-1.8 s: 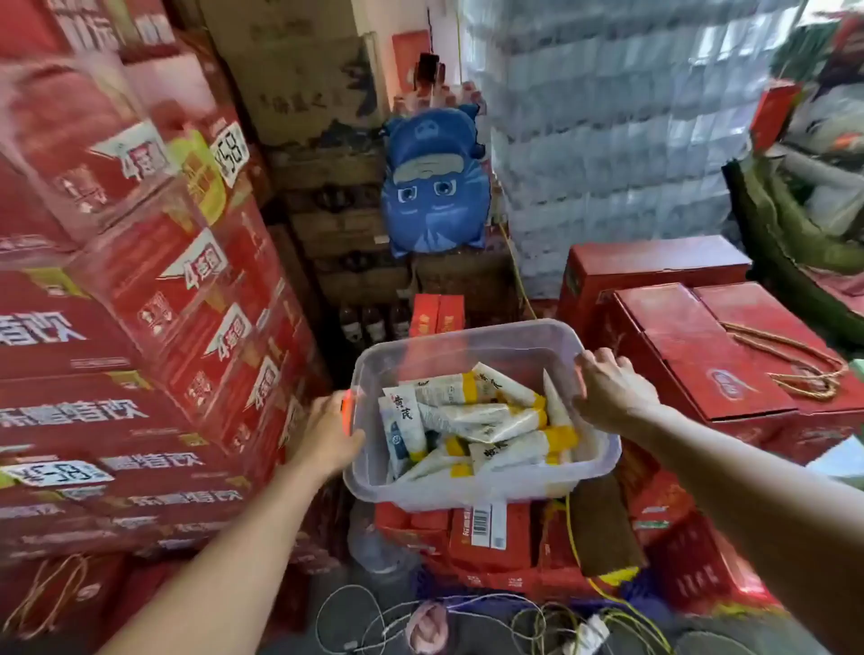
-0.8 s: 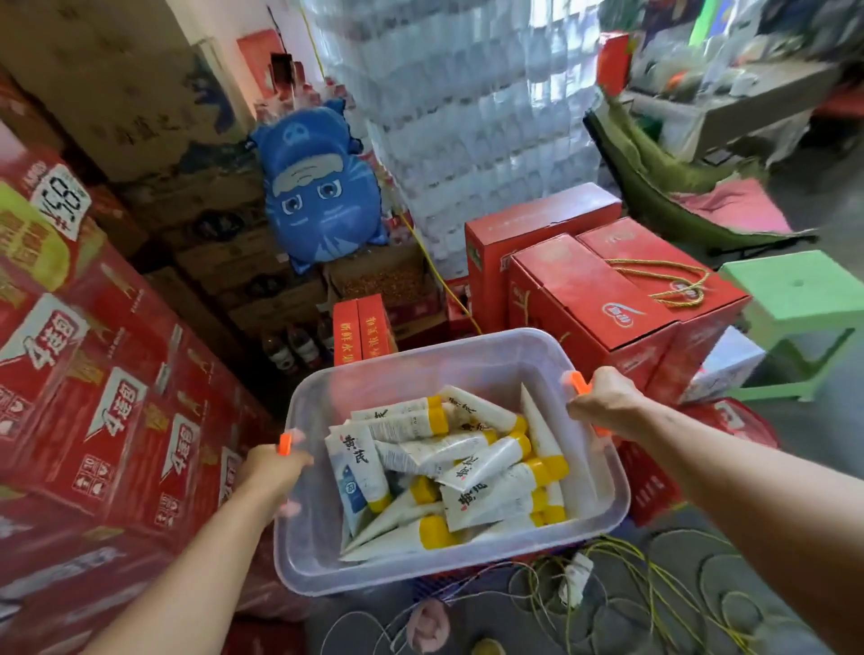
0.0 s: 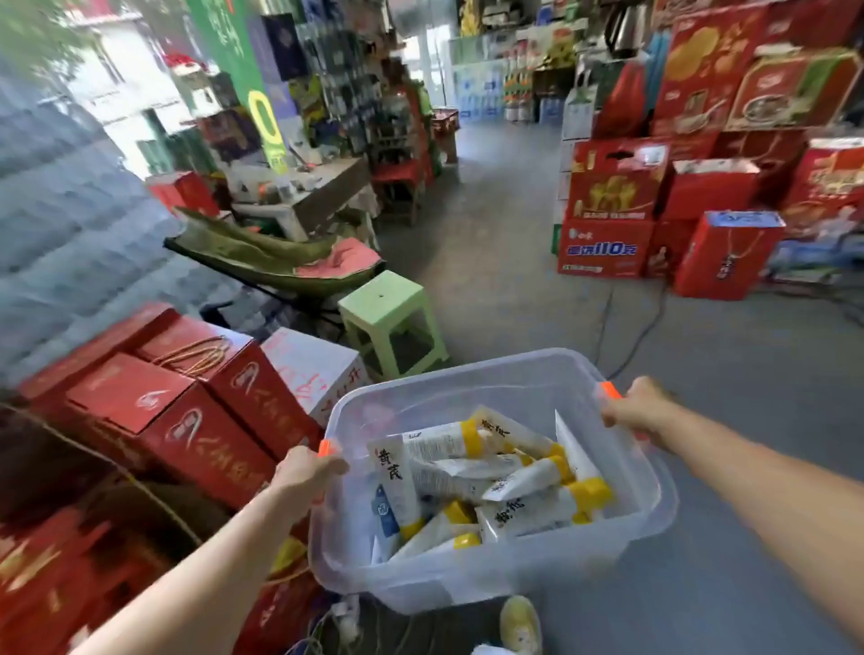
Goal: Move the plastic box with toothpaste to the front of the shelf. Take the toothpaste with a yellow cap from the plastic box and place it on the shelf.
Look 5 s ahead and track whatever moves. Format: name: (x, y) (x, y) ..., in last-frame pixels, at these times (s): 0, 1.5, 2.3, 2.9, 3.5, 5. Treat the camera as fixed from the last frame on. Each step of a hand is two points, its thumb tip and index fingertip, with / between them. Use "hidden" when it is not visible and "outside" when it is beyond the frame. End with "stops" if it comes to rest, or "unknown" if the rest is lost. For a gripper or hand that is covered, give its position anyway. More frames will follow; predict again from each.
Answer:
clear plastic box with orange latches: (489, 479) outside outside outside outside outside
left hand: (347, 467)/(332, 477) outside outside outside outside outside
right hand: (601, 417)/(624, 410) outside outside outside outside outside

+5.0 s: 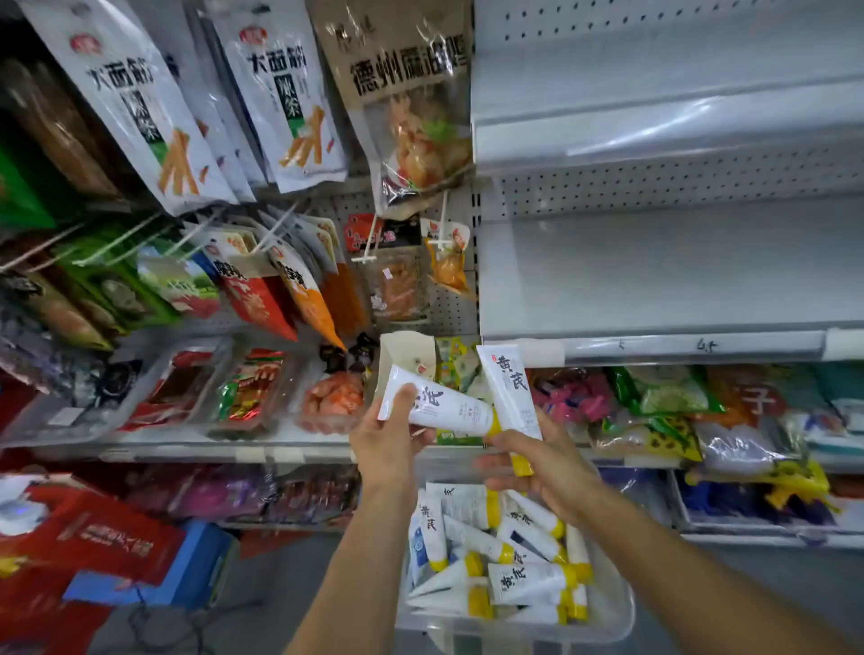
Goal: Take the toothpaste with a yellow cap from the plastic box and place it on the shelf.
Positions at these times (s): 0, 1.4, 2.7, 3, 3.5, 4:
white toothpaste tube with yellow cap: (510, 402) (519, 1) stops
white toothpaste tube with yellow cap: (439, 404) (458, 73) outside (524, 8) (523, 0) (523, 0)
left hand: (413, 388)/(415, 395) (469, 15)/(473, 33) (464, 10)/(472, 19) (457, 84)/(466, 84) (459, 240)/(465, 240) (426, 516)/(430, 523)
right hand: (491, 444)/(495, 414) (505, 36)/(521, 0) (500, 23)/outside (511, 48)/(525, 16) (505, 201)/(500, 183) (478, 482)/(474, 474)

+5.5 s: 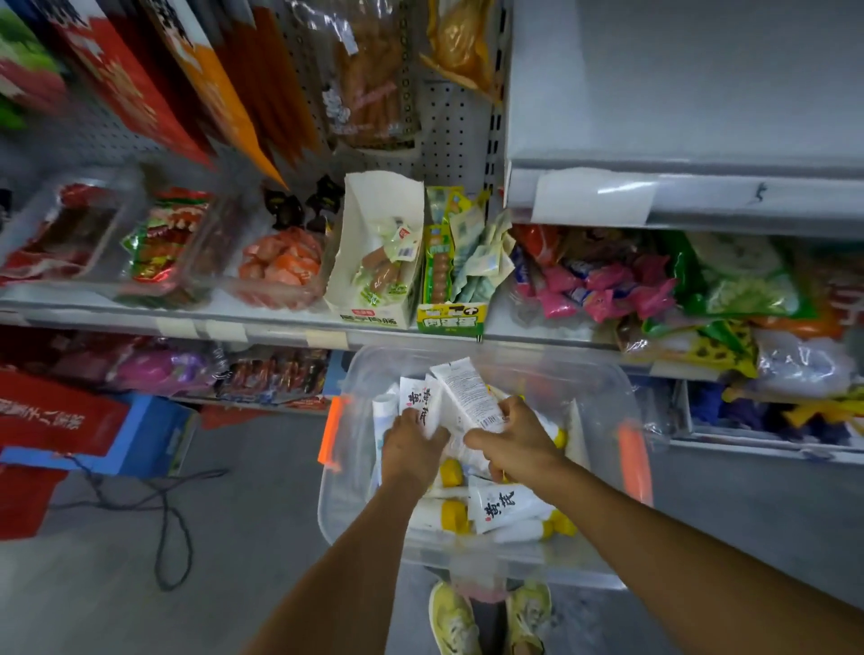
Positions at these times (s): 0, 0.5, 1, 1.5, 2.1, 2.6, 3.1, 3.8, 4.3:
white toothpaste tube with yellow cap: (473, 402) (476, 252) hidden hidden hidden hidden hidden hidden hidden
white toothpaste tube with yellow cap: (424, 421) (393, 279) hidden hidden hidden hidden hidden hidden hidden
left hand: (442, 427)/(424, 420) (434, 252)/(453, 261) unknown
right hand: (466, 439)/(485, 419) (472, 299)/(476, 295) unknown

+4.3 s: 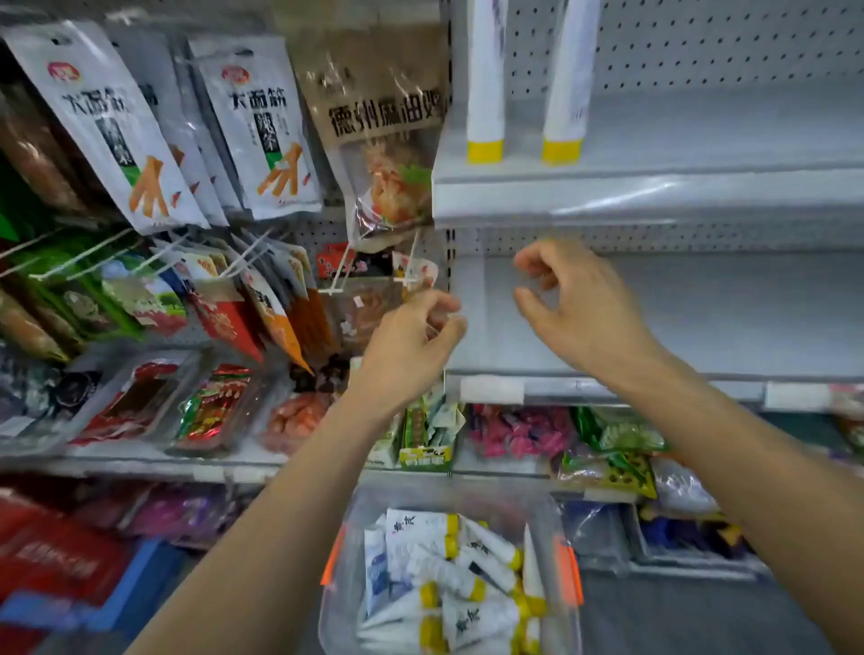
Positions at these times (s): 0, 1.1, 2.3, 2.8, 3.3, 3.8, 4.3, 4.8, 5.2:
white toothpaste tube with yellow cap: hidden hidden (472, 395) outside (695, 29) (663, 27) (647, 24) (665, 28) outside
white toothpaste tube with yellow cap: hidden hidden (389, 366) (541, 98) (558, 78) (566, 61) (581, 64) (588, 63) (607, 44)
left hand: (461, 313)/(461, 305) (438, 628)/(424, 598) (431, 414)/(411, 379) (601, 176)/(544, 138) (613, 138)/(554, 108) (617, 123)/(564, 88) (625, 121)/(577, 77) (634, 117)/(580, 85) (660, 124)/(600, 83)
right hand: (518, 288)/(516, 262) (450, 592)/(460, 565) (462, 421)/(452, 383) (705, 94)/(713, 42) (631, 106)/(638, 72) (607, 101)/(612, 70) (590, 103)/(589, 71) (609, 104)/(623, 74) (629, 99)/(612, 88)

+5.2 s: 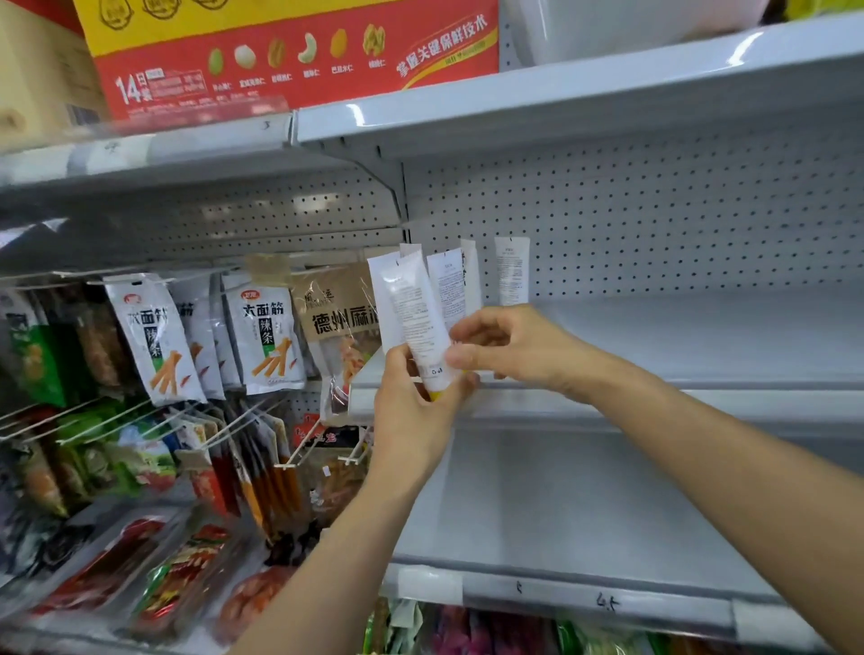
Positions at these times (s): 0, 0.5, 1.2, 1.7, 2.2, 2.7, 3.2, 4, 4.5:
white toothpaste tube with yellow cap: (420, 324) (516, 289) (511, 307) (511, 297) stops
white toothpaste tube with yellow cap: hidden hidden hidden hidden outside outside outside (395, 624) (595, 455)
white toothpaste tube with yellow cap: hidden hidden hidden hidden hidden hidden outside outside (501, 463)
left hand: (476, 368)/(435, 339) (465, 384)/(451, 365) (457, 375)/(451, 364) (403, 431)/(400, 417) outside outside outside (373, 611)/(379, 595) (525, 441)/(505, 410)
right hand: (442, 356)/(447, 341) (495, 335)/(494, 308) (497, 346)/(497, 328) (485, 384)/(487, 355) outside outside outside outside/(405, 635) (570, 479)/(558, 444)

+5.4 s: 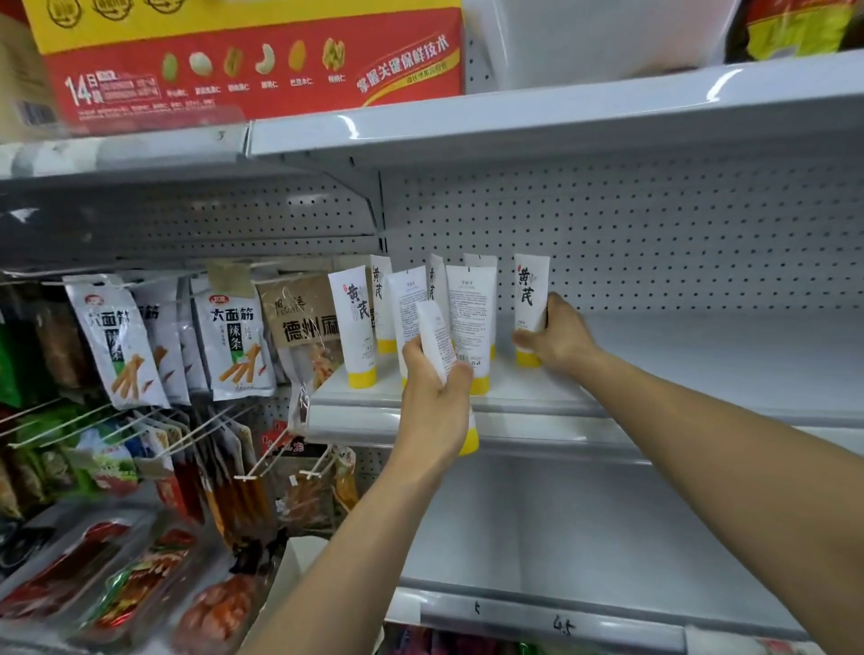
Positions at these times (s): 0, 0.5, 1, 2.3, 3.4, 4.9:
white toothpaste tube with yellow cap: (447, 375) (440, 378) (478, 366) (539, 324) stops
left hand: (459, 361)/(441, 334) (455, 364)/(438, 336) (496, 355)/(483, 323) (486, 456)/(482, 446) outside outside
right hand: (515, 335)/(534, 309) (526, 344)/(548, 313) (477, 427)/(471, 401) (569, 404)/(564, 378) outside outside

